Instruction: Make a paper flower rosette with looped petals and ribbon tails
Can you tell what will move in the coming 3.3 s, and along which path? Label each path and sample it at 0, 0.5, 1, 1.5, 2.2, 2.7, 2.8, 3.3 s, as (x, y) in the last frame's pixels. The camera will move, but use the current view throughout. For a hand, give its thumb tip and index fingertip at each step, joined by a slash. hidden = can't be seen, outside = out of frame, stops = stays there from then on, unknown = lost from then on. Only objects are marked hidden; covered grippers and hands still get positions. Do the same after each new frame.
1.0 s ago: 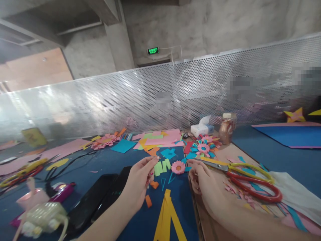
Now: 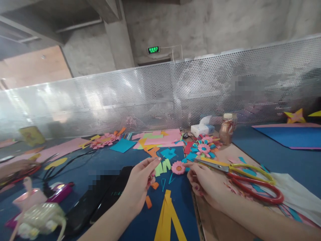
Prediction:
right hand: (190, 169)/(184, 164) (190, 171)/(185, 165) (189, 164)/(186, 165) (190, 170)/(186, 169) (189, 170)/(190, 171) (188, 172)/(187, 173) stops

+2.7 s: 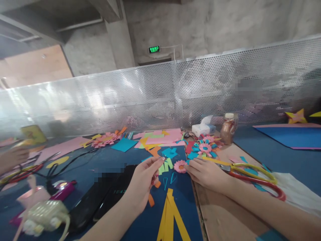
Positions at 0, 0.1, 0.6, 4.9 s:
right hand: (189, 172)/(189, 172) (189, 172)/(188, 171) (190, 172)/(190, 172) (190, 164)/(180, 158)

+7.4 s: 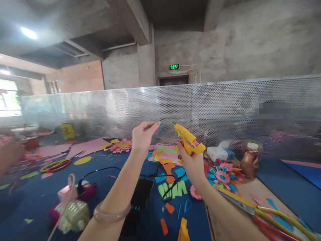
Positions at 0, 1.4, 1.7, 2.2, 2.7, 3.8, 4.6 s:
yellow hot glue gun: (189, 139) (188, 144) (188, 144) (187, 146) (181, 153) (180, 154) (179, 154)
thin blue paper strip loop: (160, 122) (164, 123) (164, 124) (162, 121) (164, 120) stops
left hand: (160, 123)/(159, 124) (164, 125)/(164, 126) (164, 124)/(163, 126) (162, 121)/(162, 124) (165, 121)/(164, 124) (168, 122)/(168, 126) (166, 122)/(165, 126)
right hand: (178, 143)/(179, 143) (179, 148)/(181, 149) (179, 146)/(182, 148) (181, 150)/(182, 147) (177, 154)/(178, 149) (176, 155)/(177, 148) (177, 157)/(177, 150)

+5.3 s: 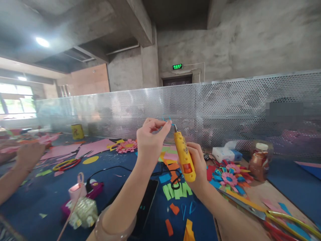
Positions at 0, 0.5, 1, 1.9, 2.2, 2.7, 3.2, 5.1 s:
yellow hot glue gun: (184, 155) (184, 155) (183, 155) (184, 156) (186, 154) (186, 155) (186, 155) (198, 141)
left hand: (170, 123)/(169, 127) (169, 122)/(170, 127) (170, 122)/(170, 127) (168, 121)/(168, 126) (168, 121)/(167, 126) (170, 122)/(168, 127) (171, 125)/(169, 128) (164, 119)/(163, 122)
right hand: (181, 156)/(182, 149) (182, 157)/(182, 149) (182, 156)/(182, 150) (181, 157)/(182, 151) (182, 156)/(183, 150) (181, 156)/(183, 152) (182, 156)/(183, 152) (188, 143)/(190, 150)

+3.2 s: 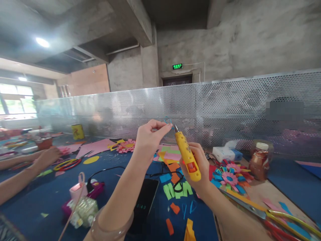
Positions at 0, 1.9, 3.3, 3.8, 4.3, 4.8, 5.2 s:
yellow hot glue gun: (187, 155) (198, 141) stops
thin blue paper strip loop: (169, 122) (163, 119) stops
left hand: (172, 124)/(169, 128) (164, 119)/(163, 122) (166, 120)/(164, 124) (164, 119)/(163, 122) (166, 120)/(164, 125) stops
right hand: (183, 156)/(184, 151) (189, 143)/(191, 149) (190, 144)/(190, 145) (190, 145)/(192, 151) (190, 145)/(194, 152) stops

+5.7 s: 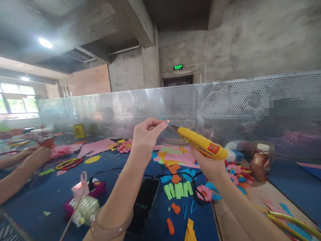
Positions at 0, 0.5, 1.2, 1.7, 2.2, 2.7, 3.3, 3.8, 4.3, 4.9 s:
yellow hot glue gun: (201, 143) (202, 143) (201, 144) (201, 144) (202, 143) (201, 144) (206, 140) (143, 136) (136, 148) (129, 163)
thin blue paper strip loop: (167, 120) (168, 121) (167, 121) (167, 120) (169, 122) (168, 122) (165, 120) (129, 108) (150, 121) (209, 219)
left hand: (168, 121)/(165, 126) (168, 121)/(166, 125) (168, 121)/(166, 126) (169, 121)/(166, 125) (169, 122)/(166, 126) (168, 121)/(165, 126) (166, 121)/(164, 124) (128, 107)/(126, 109) (152, 122)/(153, 124) (213, 220)/(208, 214)
right hand: (193, 146)/(194, 150) (192, 146)/(195, 150) (192, 146)/(197, 152) (192, 146)/(197, 154) (193, 145)/(196, 152) (191, 146)/(193, 151) (194, 145)/(198, 148) (138, 130)/(138, 131) (137, 145)/(137, 146) (223, 187)/(215, 187)

